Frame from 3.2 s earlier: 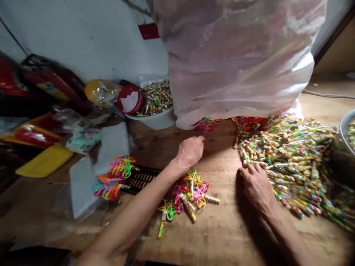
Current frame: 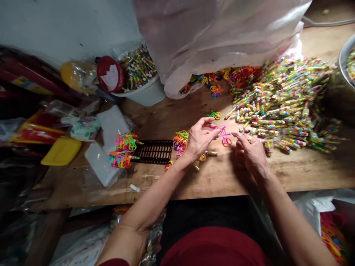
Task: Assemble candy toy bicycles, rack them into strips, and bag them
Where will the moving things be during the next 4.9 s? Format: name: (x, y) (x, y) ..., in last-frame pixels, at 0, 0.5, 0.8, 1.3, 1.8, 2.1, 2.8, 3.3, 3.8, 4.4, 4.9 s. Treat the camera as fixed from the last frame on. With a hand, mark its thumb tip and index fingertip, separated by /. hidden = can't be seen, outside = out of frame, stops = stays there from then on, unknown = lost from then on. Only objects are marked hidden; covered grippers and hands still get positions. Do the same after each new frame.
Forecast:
pink toy bicycle with a red wheel: (223, 135) (227, 134) (227, 146) (223, 149) (223, 150) (221, 148) (228, 157) (191, 141) (192, 146) stops
green toy bicycle with a yellow wheel: (214, 115) (214, 115) (214, 115) (214, 115) (214, 115) (214, 115) (214, 115) (214, 115) (215, 118) (224, 144) (226, 151)
wrapped candy stick: (239, 136) (236, 136) (237, 139) (233, 147) (228, 151) (227, 151) (232, 158) hidden hidden hidden hidden
wrapped candy stick: (248, 137) (248, 138) (247, 141) (247, 157) (246, 163) (242, 165) (248, 171) (240, 158) (236, 148) (239, 152) (238, 154)
left hand: (221, 130)/(216, 121) (227, 131)/(221, 129) (230, 141)/(229, 142) (225, 147)/(227, 150) (224, 151)/(228, 154) (222, 150)/(224, 152) (232, 158)/(227, 161) (191, 136)/(189, 137) (214, 121)/(214, 121) (227, 146)/(225, 149) (232, 149)/(231, 153)
right hand: (234, 131)/(232, 137) (234, 134)/(233, 141) (232, 141)/(239, 149) (234, 154)/(230, 147) (232, 156)/(227, 150) (231, 158)/(225, 153) (238, 170)/(230, 162) (230, 154)/(228, 153) (235, 150)/(232, 143) (234, 152)/(234, 148) (234, 156)/(233, 150)

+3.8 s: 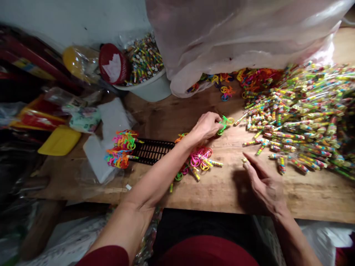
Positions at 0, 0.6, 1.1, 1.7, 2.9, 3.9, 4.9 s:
green toy bicycle with a yellow wheel: (225, 124) (235, 159) (236, 167) (238, 174) (190, 152) stops
pink toy bicycle with blue wheels: (226, 93) (226, 93) (226, 93) (226, 93) (226, 98) (239, 145) (243, 152)
orange toy bicycle: hidden hidden hidden hidden hidden (223, 155) (226, 165)
wrapped candy stick: (246, 162) (250, 169) (249, 170) (244, 171) (186, 169) hidden hidden
wrapped candy stick: hidden hidden hidden hidden (256, 141) (252, 155) (256, 159)
left hand: (223, 127)/(222, 127) (237, 159)/(234, 162) (243, 165)/(239, 167) (248, 172)/(236, 176) (223, 95)/(228, 95) (238, 148)/(240, 152) (242, 154)/(245, 155)
right hand: (245, 165)/(242, 155) (244, 167)/(243, 162) (243, 171)/(243, 165) (245, 177)/(239, 174) (253, 148)/(255, 137) (249, 154)/(247, 149) (253, 163)/(255, 156)

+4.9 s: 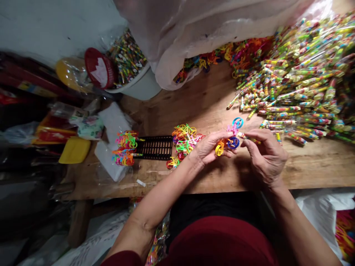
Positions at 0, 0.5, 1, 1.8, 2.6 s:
pink toy bicycle with blue wheels: (234, 133) (234, 140) (198, 132) (186, 126) (186, 126)
orange toy bicycle: (220, 149) (220, 154) (183, 135) (174, 127) (215, 133)
wrapped candy stick: (247, 137) (242, 143) (203, 136) (196, 126) hidden
wrapped candy stick: hidden hidden (257, 135) (239, 134) (247, 134)
left hand: (234, 135)/(238, 136) (235, 140)/(235, 140) (200, 136)/(201, 135) (170, 113)/(180, 121) (219, 125)/(222, 124)
right hand: (245, 142)/(245, 134) (242, 146)/(239, 141) (251, 139)/(247, 129) (232, 138)/(233, 134) (254, 137)/(249, 130)

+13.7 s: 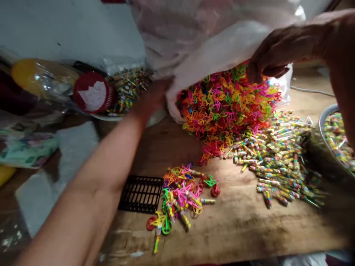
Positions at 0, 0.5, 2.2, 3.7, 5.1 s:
large translucent plastic bag of toy bicycles: (222, 41) hidden (234, 101) stops
orange toy bicycle with pink wheels: hidden hidden (199, 171) (232, 235) hidden
wrapped candy stick: hidden hidden (243, 208) (239, 229) hidden
right hand: (250, 61)/(249, 81) (232, 124)/(229, 116) (243, 211)/(239, 203) (241, 231)/(235, 227) (249, 211)/(253, 209)

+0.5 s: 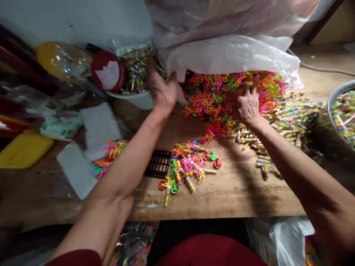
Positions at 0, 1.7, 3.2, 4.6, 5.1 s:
orange toy bicycle with pink wheels: hidden (202, 145) (227, 191) hidden (177, 159)
pink toy bicycle with a yellow wheel: hidden hidden hidden (209, 140) (206, 156)
wrapped candy stick: hidden (239, 175) (234, 188) hidden hidden
wrapped candy stick: hidden hidden hidden (252, 179) (224, 169)
right hand: (235, 102)/(233, 95) (239, 176)/(236, 172) (235, 189)/(231, 188) (245, 178)/(248, 177) (225, 172)/(223, 165)

